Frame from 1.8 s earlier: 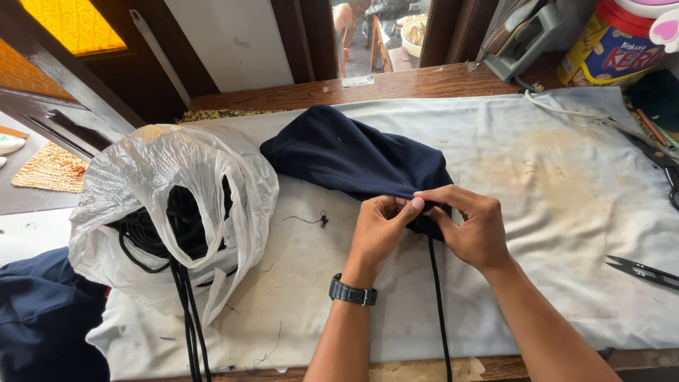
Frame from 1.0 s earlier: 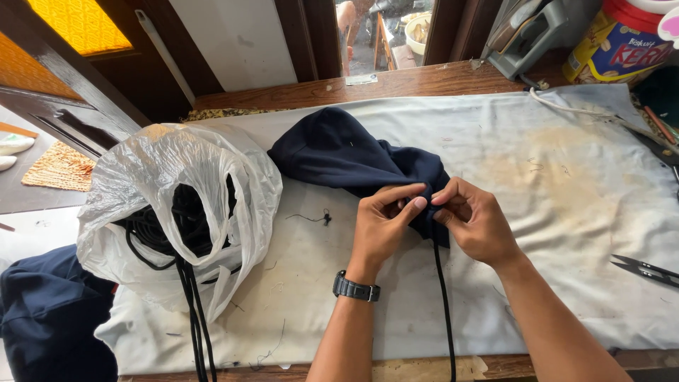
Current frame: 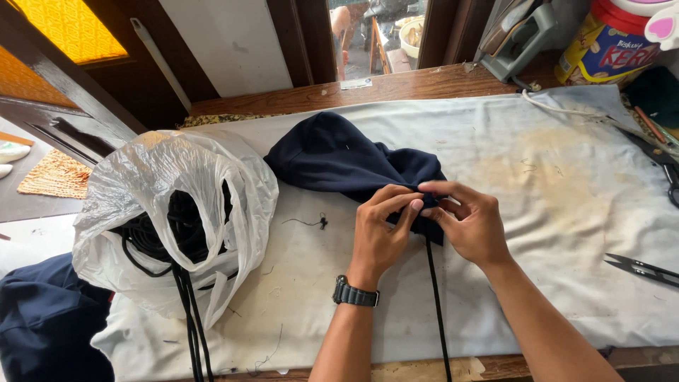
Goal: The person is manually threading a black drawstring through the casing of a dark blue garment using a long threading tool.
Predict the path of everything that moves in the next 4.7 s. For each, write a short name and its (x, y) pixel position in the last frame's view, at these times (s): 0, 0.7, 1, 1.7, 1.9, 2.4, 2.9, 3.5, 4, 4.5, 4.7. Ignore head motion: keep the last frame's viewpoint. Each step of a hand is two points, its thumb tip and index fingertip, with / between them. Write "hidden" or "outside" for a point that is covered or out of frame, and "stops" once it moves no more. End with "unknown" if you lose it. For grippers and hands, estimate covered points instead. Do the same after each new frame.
black drawstring: (439, 308) (441, 309) (446, 311) (445, 309) (442, 308) (446, 308) (440, 292) (442, 295) (441, 296) (445, 295) (447, 297)
left hand: (420, 197)/(427, 193) (407, 196)/(420, 179) (418, 204)/(421, 204) (415, 203)/(414, 210) (409, 198)/(408, 206) (418, 204)/(417, 212) (414, 200)/(414, 212) (421, 206)/(419, 211) (421, 204)/(418, 214) (411, 197)/(411, 207) (413, 201)/(413, 209)
right hand: (420, 208)/(422, 184) (428, 209)/(426, 200) (426, 214)/(422, 208) (419, 212)/(421, 204) (420, 209)/(418, 201) (424, 212)/(433, 195) (423, 209)/(427, 205) (425, 213)/(426, 207) (430, 206)/(431, 205) (437, 205)/(433, 202) (441, 208)/(435, 205)

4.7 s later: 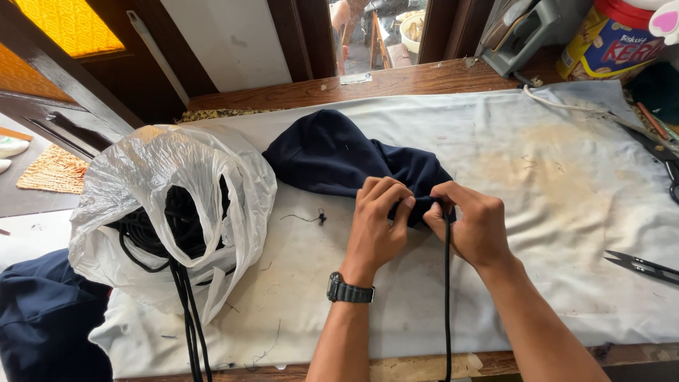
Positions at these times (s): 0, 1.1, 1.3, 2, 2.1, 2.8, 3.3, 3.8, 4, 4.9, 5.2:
dark blue fabric hood: (356, 162) (353, 161) (352, 166) (364, 166) (360, 163) (365, 165) (368, 166) (365, 166) (367, 166) stops
black drawstring: (447, 294) (440, 284) (439, 273) (436, 282) (436, 286) (448, 288) (445, 282) (441, 283) (441, 290) (441, 296) (444, 298)
left hand: (412, 197)/(412, 205) (415, 193)/(412, 181) (435, 199)/(432, 187) unknown
right hand: (440, 204)/(434, 201) (413, 207)/(421, 205) (417, 201)/(421, 206) (412, 204)/(416, 197) (411, 204)/(417, 197) (432, 194)/(424, 178) (431, 200)/(427, 185) (428, 205)/(424, 188) (429, 204)/(427, 195) (429, 206)/(430, 201) (429, 206)/(425, 193)

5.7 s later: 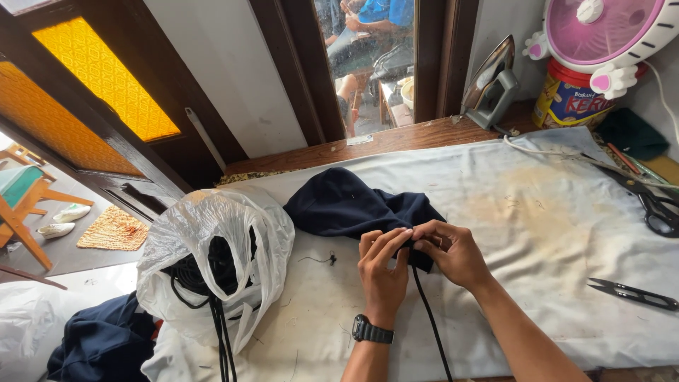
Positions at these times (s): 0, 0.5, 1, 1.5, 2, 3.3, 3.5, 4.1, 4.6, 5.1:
left hand: (403, 242)/(412, 231) (404, 239)/(408, 241) (404, 240)/(410, 229) (410, 245)/(417, 237) (395, 239)/(404, 248) (404, 239)/(407, 249) (400, 238)/(404, 248) (391, 233)/(398, 244) (391, 232)/(399, 245) (376, 233)/(385, 240)
right hand: (415, 242)/(414, 239) (411, 244)/(401, 229) (414, 247)/(416, 237) (416, 243)/(415, 234) (416, 246)/(419, 239) (405, 251)/(409, 244) (404, 255)/(409, 243) (407, 246)/(407, 244) (407, 243)/(408, 240) (404, 253)/(407, 256)

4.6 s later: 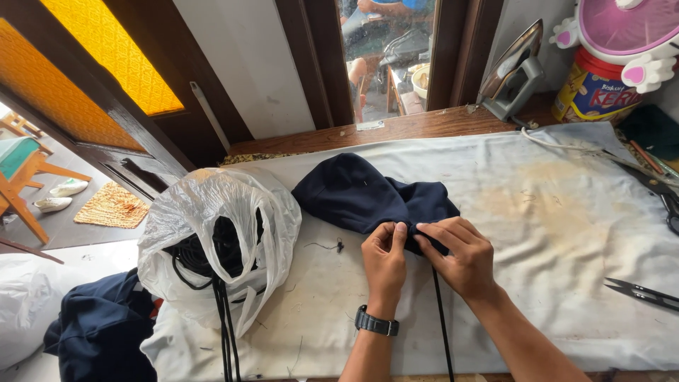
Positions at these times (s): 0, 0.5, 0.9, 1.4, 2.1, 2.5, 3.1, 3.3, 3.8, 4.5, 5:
left hand: (401, 221)/(409, 235) (385, 222)/(394, 229) (373, 220)/(384, 227) (406, 223)/(410, 234) (415, 230)/(416, 241) (429, 236)/(423, 248) (415, 232)/(421, 248) (418, 231)/(425, 243) (417, 229)/(419, 234) (427, 237)/(424, 239) (421, 236)/(421, 243)
right hand: (418, 234)/(420, 230) (413, 244)/(416, 247) (413, 261)/(423, 268) (413, 248)/(414, 244) (417, 239)/(418, 229) (419, 245)/(413, 236) (418, 242)/(413, 233) (422, 238)/(417, 234) (418, 246)/(420, 239) (422, 235)/(422, 234) (417, 243)/(416, 233)

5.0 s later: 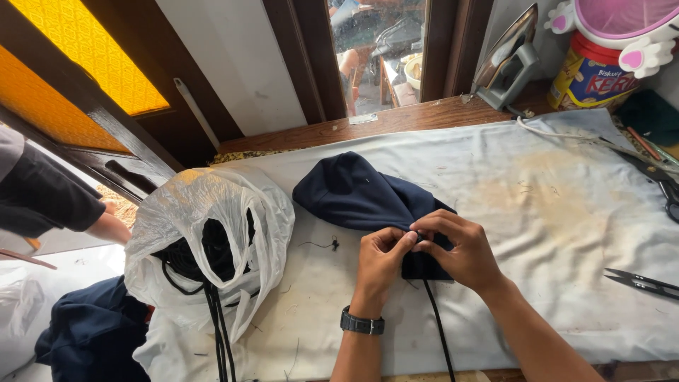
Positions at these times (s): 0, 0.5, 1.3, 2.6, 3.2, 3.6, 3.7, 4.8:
left hand: (417, 233)/(417, 240) (418, 231)/(418, 237) (414, 234)/(412, 232) (424, 239)/(423, 232) (424, 233)/(418, 229) (425, 234)/(427, 226) (425, 235)/(427, 223) (397, 227)/(403, 229)
right hand: (413, 241)/(411, 230) (416, 234)/(412, 233) (419, 241)/(417, 231) (414, 248)/(411, 235) (422, 244)/(423, 237) (424, 237)/(424, 219) (428, 233)/(427, 218) (410, 243)/(415, 235)

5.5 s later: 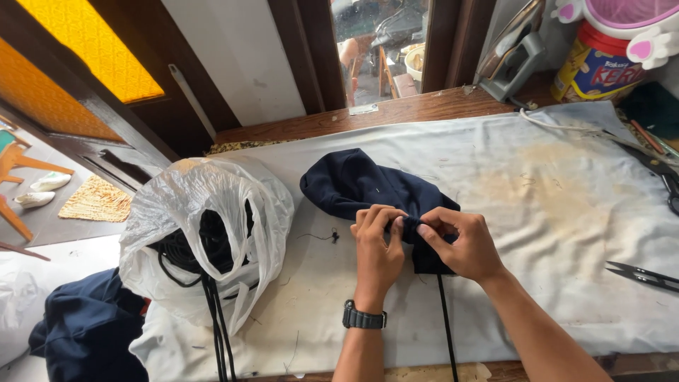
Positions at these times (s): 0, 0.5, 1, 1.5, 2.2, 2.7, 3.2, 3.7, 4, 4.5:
black drawstring: (448, 327) (450, 327) (449, 326) (446, 327) (453, 335) (458, 336) (455, 338) stops
left hand: (398, 216)/(406, 222) (415, 223)/(414, 226) (417, 226)/(413, 228) (404, 220)/(402, 224) (380, 214)/(381, 218) (423, 228)/(417, 226) (422, 222)/(421, 218) (414, 222)/(418, 215) stops
right hand: (423, 226)/(418, 229) (419, 229)/(419, 234) (423, 229)/(419, 231) (420, 230)/(417, 231) (435, 267)/(434, 273) (421, 233)/(417, 221) (421, 233)/(421, 213) (417, 227)/(419, 213) (413, 229)/(414, 216) (420, 227)/(418, 224)

